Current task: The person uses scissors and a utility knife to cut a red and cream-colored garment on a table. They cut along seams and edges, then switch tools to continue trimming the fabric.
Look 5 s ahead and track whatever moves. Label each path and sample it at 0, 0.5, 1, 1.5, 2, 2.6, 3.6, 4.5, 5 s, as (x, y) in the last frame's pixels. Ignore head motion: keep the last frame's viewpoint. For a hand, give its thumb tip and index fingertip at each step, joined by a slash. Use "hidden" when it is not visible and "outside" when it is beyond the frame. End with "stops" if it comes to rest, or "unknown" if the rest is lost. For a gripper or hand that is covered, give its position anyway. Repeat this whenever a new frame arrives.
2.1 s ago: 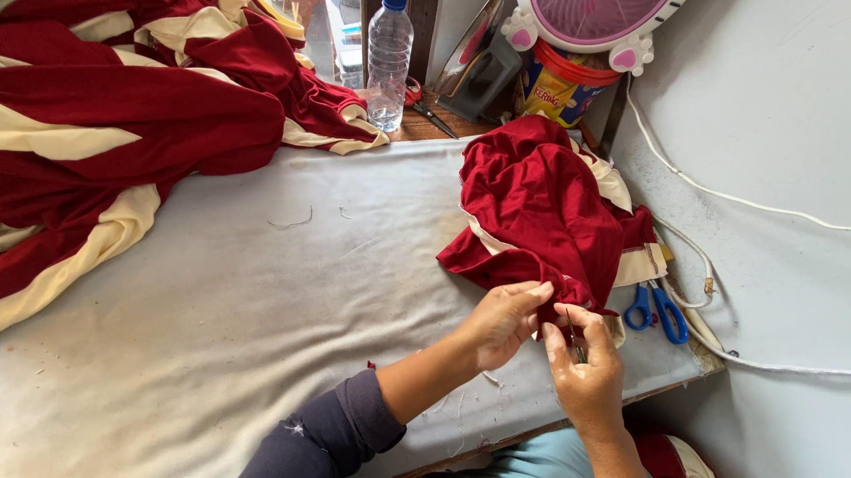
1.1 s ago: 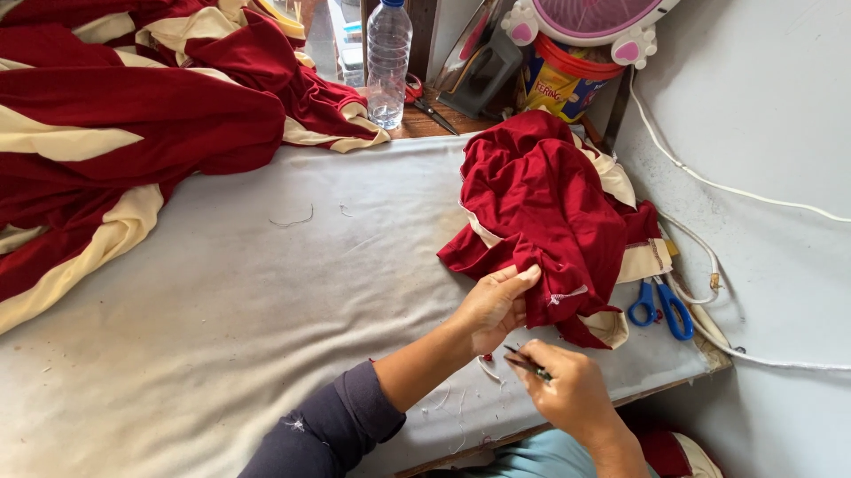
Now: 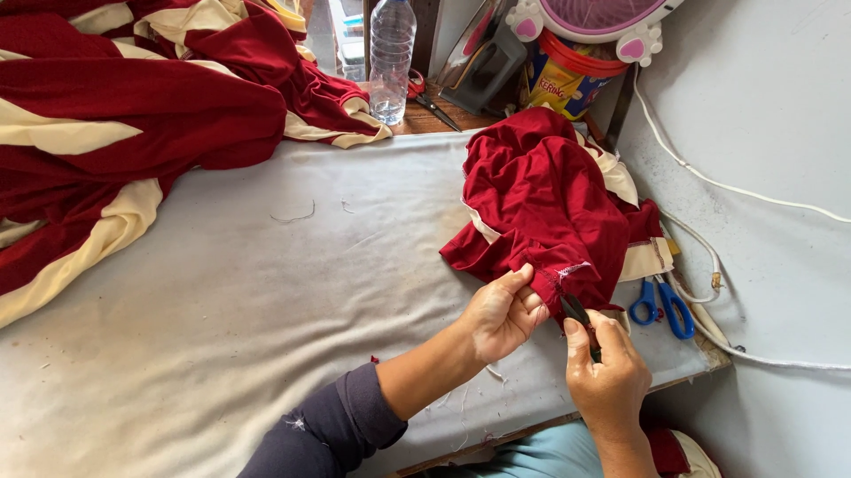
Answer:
black thread snips with green handle: (580, 319) (578, 319) (576, 317) (576, 320) (570, 362) (591, 353) (581, 330) (611, 330) (582, 346)
left hand: (532, 265)/(526, 278) (535, 267)/(526, 282) (535, 266)/(530, 279) (541, 272)/(530, 288) (537, 270)/(538, 276) (561, 298)/(556, 298) (553, 280)/(539, 290) (549, 295)/(557, 287) (548, 307)/(563, 300)
right hand: (571, 325)/(585, 315) (574, 324)/(583, 316) (570, 325)/(584, 317) (571, 324)/(582, 316) (540, 352)/(541, 354) (568, 332)/(565, 330) (570, 333)/(581, 329) (579, 325)/(576, 329) (550, 333)/(562, 325)

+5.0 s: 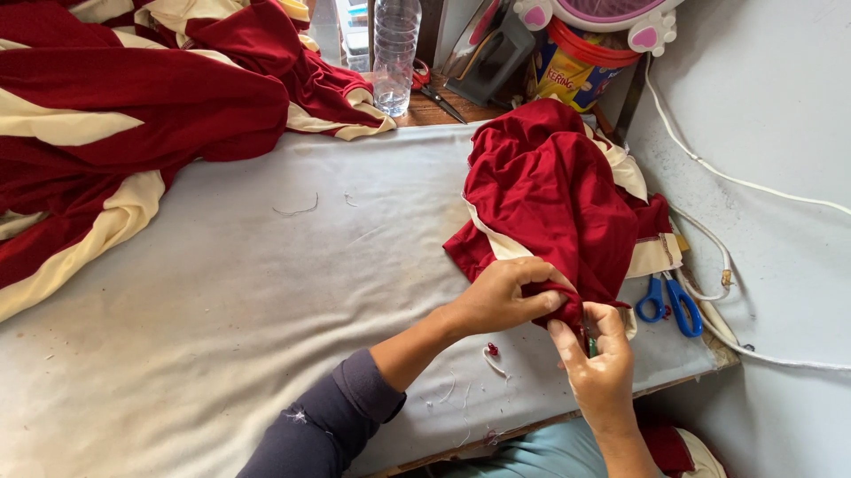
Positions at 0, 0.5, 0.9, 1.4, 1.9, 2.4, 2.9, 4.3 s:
black thread snips with green handle: (589, 339) (612, 326) (591, 279) (656, 306) (585, 317) (588, 321) (592, 302) (579, 308)
left hand: (555, 299)/(570, 292) (565, 299)/(562, 344) (557, 294)/(557, 303) (516, 236)/(523, 229) (542, 255)/(528, 274) (561, 274)/(543, 284) (540, 252)/(517, 266) (548, 259)/(530, 271)
right hand: (557, 325)/(569, 318) (587, 310)/(587, 317) (571, 276)/(582, 268) (619, 288)/(619, 302) (569, 306)/(567, 306) (571, 309)/(578, 301) (581, 309)/(590, 305) (570, 307)/(587, 303)

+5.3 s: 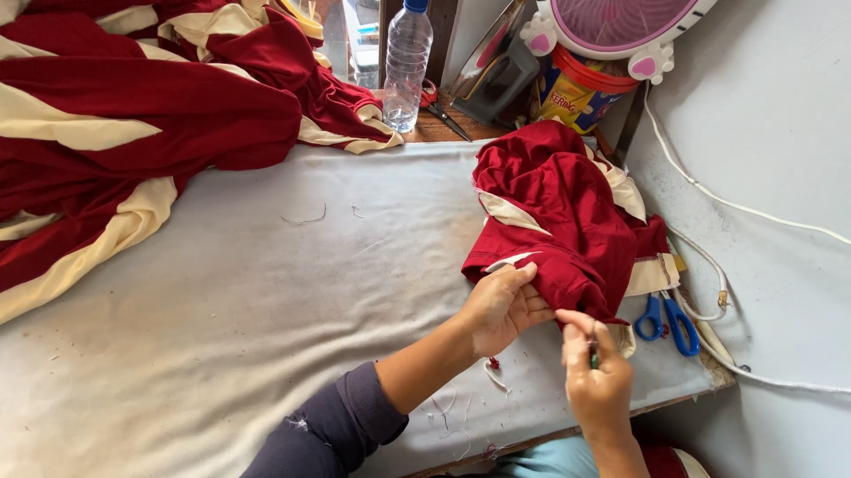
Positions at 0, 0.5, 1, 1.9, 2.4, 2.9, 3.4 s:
black thread snips with green handle: (593, 347) (640, 332) (682, 342) (601, 336) (577, 327) (598, 318) (612, 305)
left hand: (536, 265)/(543, 278) (546, 270)/(531, 279) (587, 359)/(555, 389) (515, 236)/(524, 250) (507, 239)/(545, 240) (559, 324)/(544, 294) (543, 282)/(551, 283)
right hand: (567, 333)/(554, 318) (618, 315)/(598, 328) (648, 324)/(642, 329) (581, 326)/(560, 324) (548, 324)/(549, 316) (574, 315)/(567, 319) (610, 311)/(578, 324)

